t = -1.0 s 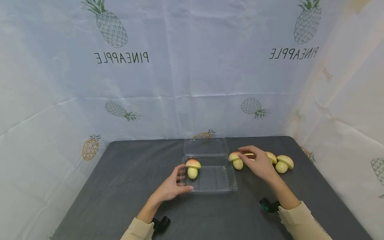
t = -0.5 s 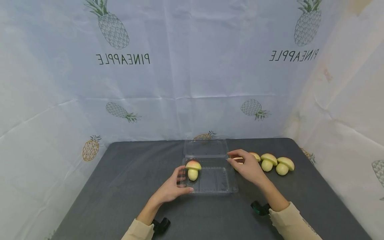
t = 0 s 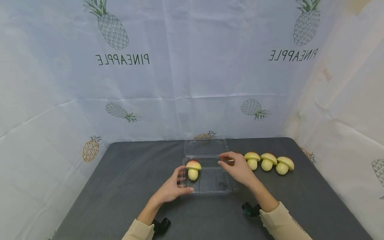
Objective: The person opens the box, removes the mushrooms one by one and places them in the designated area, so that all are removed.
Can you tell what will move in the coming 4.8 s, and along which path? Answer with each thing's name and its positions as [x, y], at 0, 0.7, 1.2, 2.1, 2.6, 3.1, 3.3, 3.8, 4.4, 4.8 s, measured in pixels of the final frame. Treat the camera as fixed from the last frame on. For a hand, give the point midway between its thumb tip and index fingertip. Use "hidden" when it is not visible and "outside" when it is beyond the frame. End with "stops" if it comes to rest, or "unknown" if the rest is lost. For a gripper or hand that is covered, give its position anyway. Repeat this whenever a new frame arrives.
pale yellow toy mushroom with reddish cap: [193, 169] [193, 169] [193, 169] [193, 170] [193, 173] [197, 172] [199, 171] [204, 173] [213, 171] [219, 171]
right hand: [219, 161] [203, 165] [197, 167] [191, 167] [191, 169] [194, 168] [197, 167] [203, 169] [212, 168] [218, 168]

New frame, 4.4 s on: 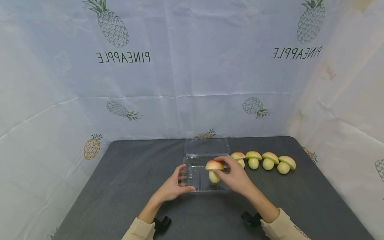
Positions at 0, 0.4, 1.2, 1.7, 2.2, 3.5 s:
pale yellow toy mushroom with reddish cap: [214, 171] [220, 171] [236, 171] [245, 170] [250, 173] [252, 176]
right hand: [214, 167] [219, 168] [237, 167] [246, 166] [252, 169] [254, 171]

